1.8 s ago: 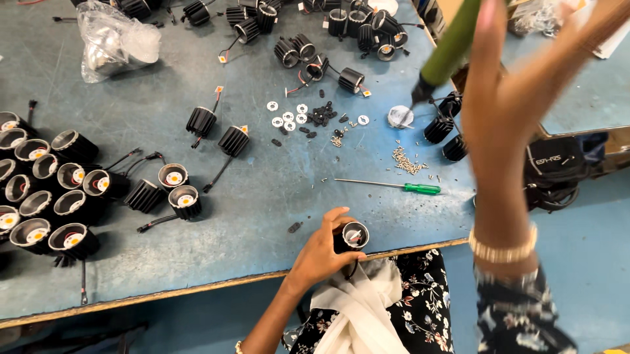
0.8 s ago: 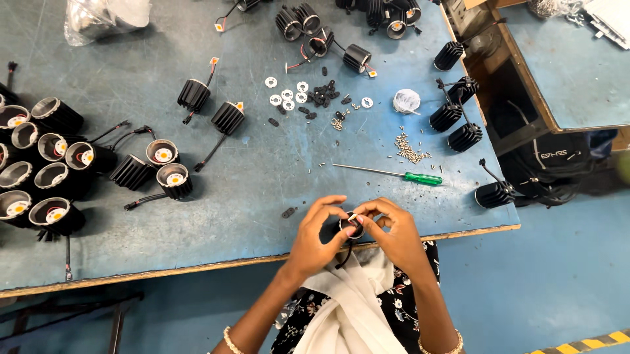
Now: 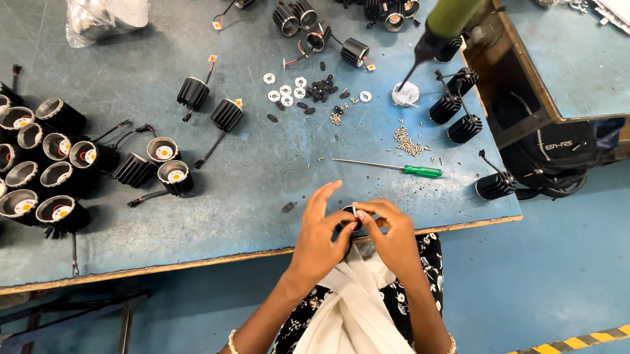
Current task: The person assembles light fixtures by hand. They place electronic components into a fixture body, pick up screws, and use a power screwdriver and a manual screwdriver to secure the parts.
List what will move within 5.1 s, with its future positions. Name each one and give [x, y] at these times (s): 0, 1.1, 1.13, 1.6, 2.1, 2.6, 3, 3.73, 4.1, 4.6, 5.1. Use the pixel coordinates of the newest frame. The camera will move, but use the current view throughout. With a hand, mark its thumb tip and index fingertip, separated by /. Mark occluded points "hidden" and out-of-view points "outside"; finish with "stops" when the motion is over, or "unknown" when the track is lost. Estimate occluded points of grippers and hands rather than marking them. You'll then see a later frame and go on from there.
black finned light fixture body: [351, 222] [352, 231] [353, 231] [356, 233] [352, 230] [349, 222] [349, 221] [342, 215] [329, 217] [350, 218] [350, 220]
white plastic LED holder ring: [274, 95] [274, 95] [274, 95] [274, 95] [274, 95] [274, 95] [274, 95] [268, 92] [329, 229] [358, 213] [355, 208]
left hand: [354, 225]/[354, 217] [351, 229]/[353, 221] [352, 229]/[354, 222] [361, 231]/[358, 221] [353, 228]/[354, 222] [348, 221]/[352, 217] [350, 215]/[350, 210] [344, 210]/[343, 202] [347, 221]/[346, 205] [350, 214]/[348, 210] [346, 214]/[348, 207]
right hand: [360, 214]/[355, 206] [366, 224]/[360, 217] [366, 224]/[360, 217] [366, 221]/[360, 219] [367, 223]/[360, 221] [346, 245]/[362, 194] [436, 164]/[400, 73] [267, 101]/[272, 94] [334, 243]/[333, 219] [359, 222]/[360, 205] [357, 218]/[356, 200]

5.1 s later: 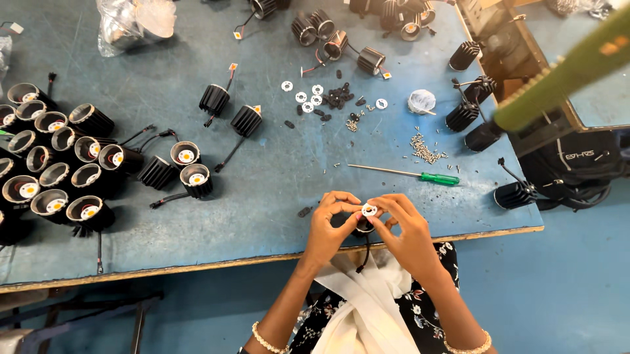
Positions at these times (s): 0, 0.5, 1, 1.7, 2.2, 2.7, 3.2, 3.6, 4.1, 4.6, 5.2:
black finned light fixture body: [363, 222] [360, 224] [359, 224] [361, 225] [346, 228] [338, 226] [338, 229] [346, 236] [353, 240] [353, 233] [359, 231]
white plastic LED holder ring: [369, 209] [367, 210] [365, 211] [364, 216] [354, 215] [351, 205] [350, 211] [358, 220] [362, 231] stops
left hand: [359, 216]/[362, 209] [358, 217]/[360, 210] [360, 218]/[358, 213] [359, 220]/[357, 214] [345, 219]/[339, 215] [333, 223]/[332, 221] [333, 228]/[334, 222] [344, 228]/[343, 225] [353, 234]/[357, 224] [356, 231]/[354, 211] [357, 227]/[354, 214]
right hand: [370, 219]/[370, 202] [369, 220]/[364, 202] [368, 220]/[362, 202] [373, 215]/[365, 211] [372, 219]/[368, 211] [353, 198]/[354, 196] [352, 203]/[350, 201] [365, 222]/[363, 218] [372, 232]/[374, 228] [372, 232]/[368, 227] [353, 248]/[366, 212]

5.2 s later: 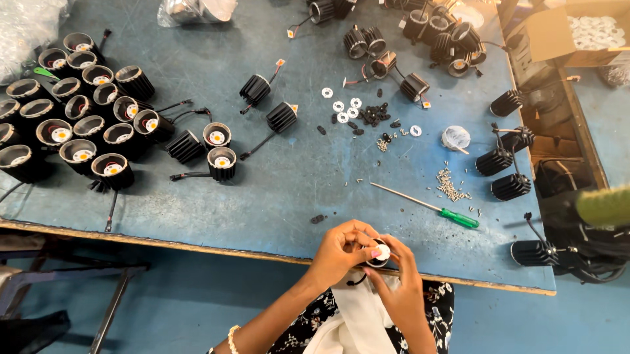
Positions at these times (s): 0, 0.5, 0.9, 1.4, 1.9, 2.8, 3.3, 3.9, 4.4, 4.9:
black finned light fixture body: [377, 255] [378, 224] [378, 224] [383, 225] [382, 228] [382, 224] [380, 225] [382, 222] [383, 223] [384, 227]
white plastic LED holder ring: [382, 252] [382, 225] [385, 221] [388, 222] [387, 222] [387, 220] [385, 222] [384, 220] [386, 219] [389, 219]
left hand: [376, 250]/[374, 237] [376, 226]/[373, 214] [379, 224]/[379, 212] [381, 224]/[383, 217] [381, 227]/[383, 218] [383, 223]/[383, 217] [380, 224]/[382, 217] [381, 222]/[382, 218] [381, 222]/[382, 218] [380, 222]/[383, 212]
right hand: [367, 270]/[388, 237] [384, 237]/[387, 214] [390, 226]/[389, 219] [393, 229]/[391, 223] [395, 225]/[392, 219] [395, 222]/[393, 216] [393, 228]/[389, 223] [391, 224]/[388, 220] [393, 223]/[389, 218] [394, 224]/[393, 218]

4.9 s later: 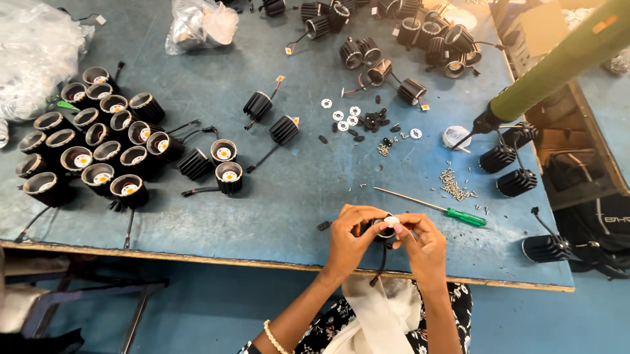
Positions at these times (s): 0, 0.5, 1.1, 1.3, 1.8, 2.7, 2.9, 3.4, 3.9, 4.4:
white plastic paste spatula: [462, 148] [462, 148] [465, 147] [471, 140] [468, 138] [474, 151] [473, 152] [481, 153] [475, 152] [487, 164]
right hand: [396, 226]/[395, 220] [411, 214]/[406, 204] [470, 148]/[471, 145] [477, 141]/[478, 138] [476, 141]/[473, 137] [487, 156]/[483, 156] [486, 158]/[480, 158] [494, 159]/[490, 157] [485, 157]/[481, 158] [503, 177]/[500, 173]

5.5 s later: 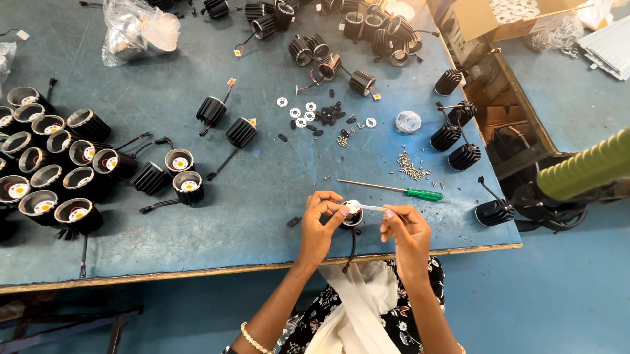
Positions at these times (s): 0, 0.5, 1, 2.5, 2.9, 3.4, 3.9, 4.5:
white plastic paste spatula: [373, 207] [362, 218] [360, 216] [361, 222] [359, 221] [367, 219] [364, 224] [370, 214]
right hand: [389, 214]/[385, 211] [370, 229]/[371, 232] [377, 239]/[370, 226] [376, 240]/[372, 229] [378, 246]/[370, 233] [385, 230]/[385, 225] [381, 242]/[377, 234] [386, 224]/[384, 219]

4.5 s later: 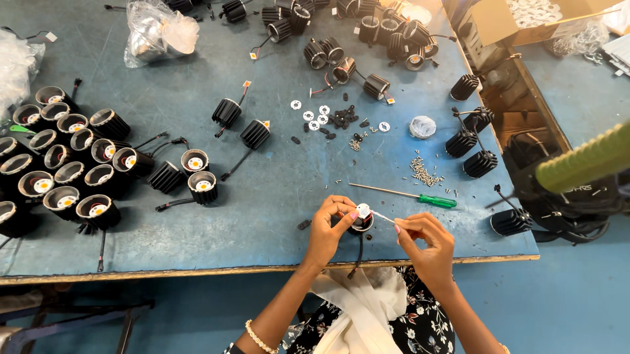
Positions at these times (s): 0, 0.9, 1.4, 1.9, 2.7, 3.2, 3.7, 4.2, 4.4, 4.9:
white plastic paste spatula: [383, 217] [430, 134] stops
left hand: [356, 214]/[357, 215] [356, 213]/[356, 213] [358, 213]/[358, 211] [360, 217]/[359, 214] [361, 225]/[360, 217] [357, 223]/[357, 218] stops
right hand: [398, 228]/[397, 223] [437, 137]/[439, 130] [404, 224]/[401, 213] [377, 217]/[371, 208] [376, 216]/[369, 213] [373, 223]/[372, 216] [371, 216]/[371, 214] stops

